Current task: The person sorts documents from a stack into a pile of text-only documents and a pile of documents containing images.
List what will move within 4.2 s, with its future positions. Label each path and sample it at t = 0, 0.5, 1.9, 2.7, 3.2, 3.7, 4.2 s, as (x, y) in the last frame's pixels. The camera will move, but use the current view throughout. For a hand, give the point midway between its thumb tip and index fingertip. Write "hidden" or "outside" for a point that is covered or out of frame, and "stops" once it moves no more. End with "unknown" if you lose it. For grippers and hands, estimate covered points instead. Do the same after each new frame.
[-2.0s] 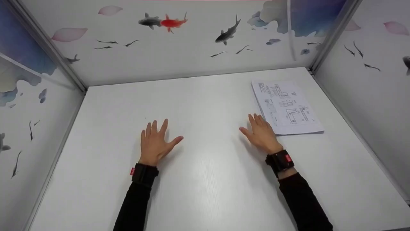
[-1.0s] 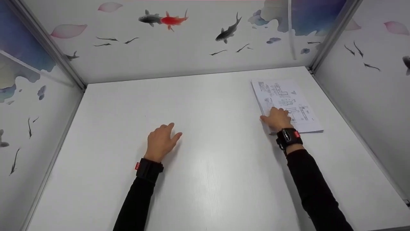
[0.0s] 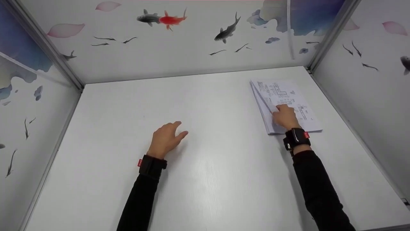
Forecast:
technical drawing document: (287, 105) (283, 105) (240, 99) (196, 103) (185, 104) (182, 112) (175, 109)
left hand: (188, 129) (187, 129) (206, 120) (191, 113) (171, 109) (165, 109) (161, 122)
right hand: (276, 112) (270, 115) (235, 112) (195, 126) (220, 108) (208, 113) (200, 113)

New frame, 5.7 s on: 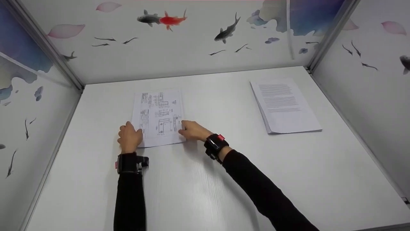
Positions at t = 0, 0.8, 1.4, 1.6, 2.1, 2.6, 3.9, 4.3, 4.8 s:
text document with short text: (285, 105) (285, 105) (285, 105) (285, 105) (286, 105) (287, 104) (283, 106) (284, 105) (271, 104)
left hand: (140, 129) (145, 125) (160, 119) (162, 116) (170, 115) (180, 114) (181, 115) (192, 119) (219, 123)
right hand: (182, 130) (202, 117) (253, 102) (262, 107) (267, 106) (274, 101) (258, 107) (264, 103) (253, 103)

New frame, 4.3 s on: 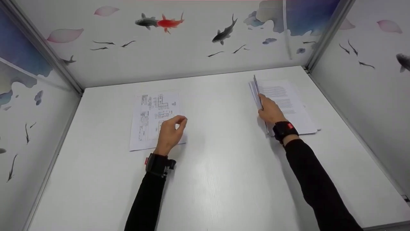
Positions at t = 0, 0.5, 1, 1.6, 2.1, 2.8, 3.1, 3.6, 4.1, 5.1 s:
text document with short text: (283, 105) (269, 104) (238, 103) (222, 104) (216, 106) (220, 112) stops
left hand: (191, 120) (217, 123) (227, 127) (207, 119) (202, 119) (202, 127) (204, 128) (202, 127) (206, 131) (209, 124)
right hand: (262, 103) (251, 103) (223, 99) (212, 105) (235, 110) (245, 112) (245, 114) (244, 114) (244, 116) (265, 114)

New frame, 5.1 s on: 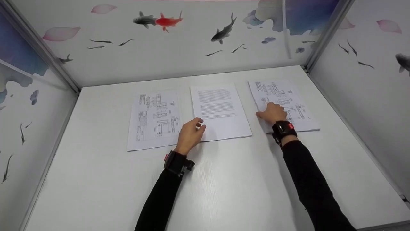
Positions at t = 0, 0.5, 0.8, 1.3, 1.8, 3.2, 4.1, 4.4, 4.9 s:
technical drawing document: (283, 105) (285, 104) (284, 104) (281, 105) (282, 105) (283, 104) (262, 97) (241, 94) (204, 98)
left hand: (208, 124) (208, 126) (208, 127) (208, 127) (207, 125) (208, 126) (211, 124) (211, 118) (193, 107)
right hand: (264, 114) (275, 108) (275, 106) (261, 110) (266, 103) (264, 110) (251, 97) (232, 100) (199, 116)

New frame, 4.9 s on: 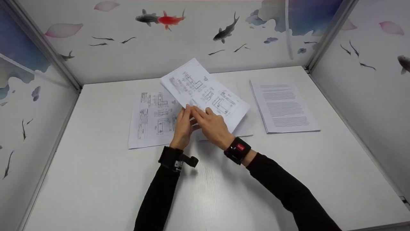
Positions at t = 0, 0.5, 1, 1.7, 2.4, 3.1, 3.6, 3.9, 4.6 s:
technical drawing document: (206, 96) (195, 100) (191, 104) (189, 89) (159, 107) (158, 116) stops
left hand: (195, 105) (181, 104) (170, 100) (172, 108) (136, 118) (135, 125) (135, 127) (138, 131) (138, 133)
right hand: (200, 115) (203, 112) (216, 103) (213, 98) (185, 118) (181, 131) (182, 129) (184, 126) (188, 123)

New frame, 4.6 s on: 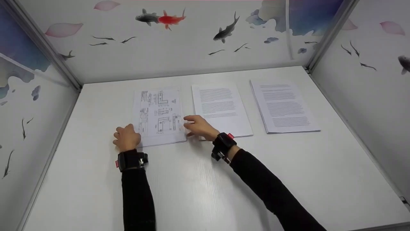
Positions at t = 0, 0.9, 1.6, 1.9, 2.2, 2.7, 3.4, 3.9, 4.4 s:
text document with full-page text: (284, 105) (284, 105) (284, 105) (285, 105) (286, 104) (287, 104) (286, 104) (282, 101) (254, 93)
left hand: (138, 133) (156, 122) (166, 119) (168, 119) (170, 119) (168, 118) (171, 117) (184, 119) (205, 116)
right hand: (188, 123) (253, 103) (266, 112) (266, 112) (273, 107) (272, 103) (273, 110) (265, 105) (240, 102)

